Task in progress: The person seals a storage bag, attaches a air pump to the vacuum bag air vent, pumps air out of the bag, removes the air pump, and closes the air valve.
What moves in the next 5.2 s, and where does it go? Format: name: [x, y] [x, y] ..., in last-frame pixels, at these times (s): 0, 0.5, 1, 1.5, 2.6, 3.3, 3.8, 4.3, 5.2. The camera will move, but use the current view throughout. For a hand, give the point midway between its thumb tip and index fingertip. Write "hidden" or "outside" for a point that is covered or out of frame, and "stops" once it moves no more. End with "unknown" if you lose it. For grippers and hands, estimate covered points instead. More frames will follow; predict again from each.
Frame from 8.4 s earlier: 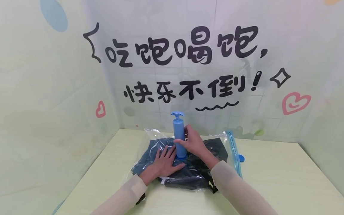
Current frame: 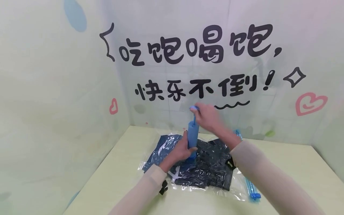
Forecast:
left hand: [187, 138] [188, 139] [188, 138] [184, 152] [184, 153] unknown
right hand: [188, 110] [188, 116] [186, 125] [186, 127] [186, 131] [188, 126] stops

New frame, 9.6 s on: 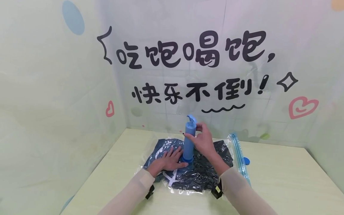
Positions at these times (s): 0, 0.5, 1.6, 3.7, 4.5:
blue hand air pump: [189, 140] [190, 140] [179, 134] [269, 160] hidden
right hand: [185, 129] [187, 129] [176, 137] [267, 167] unknown

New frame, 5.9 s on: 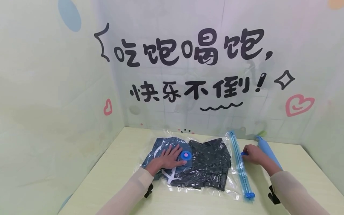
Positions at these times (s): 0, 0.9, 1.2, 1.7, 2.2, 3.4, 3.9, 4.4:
small round blue valve cap: hidden [244, 139] [234, 138] [212, 143] [194, 147] [184, 155] stops

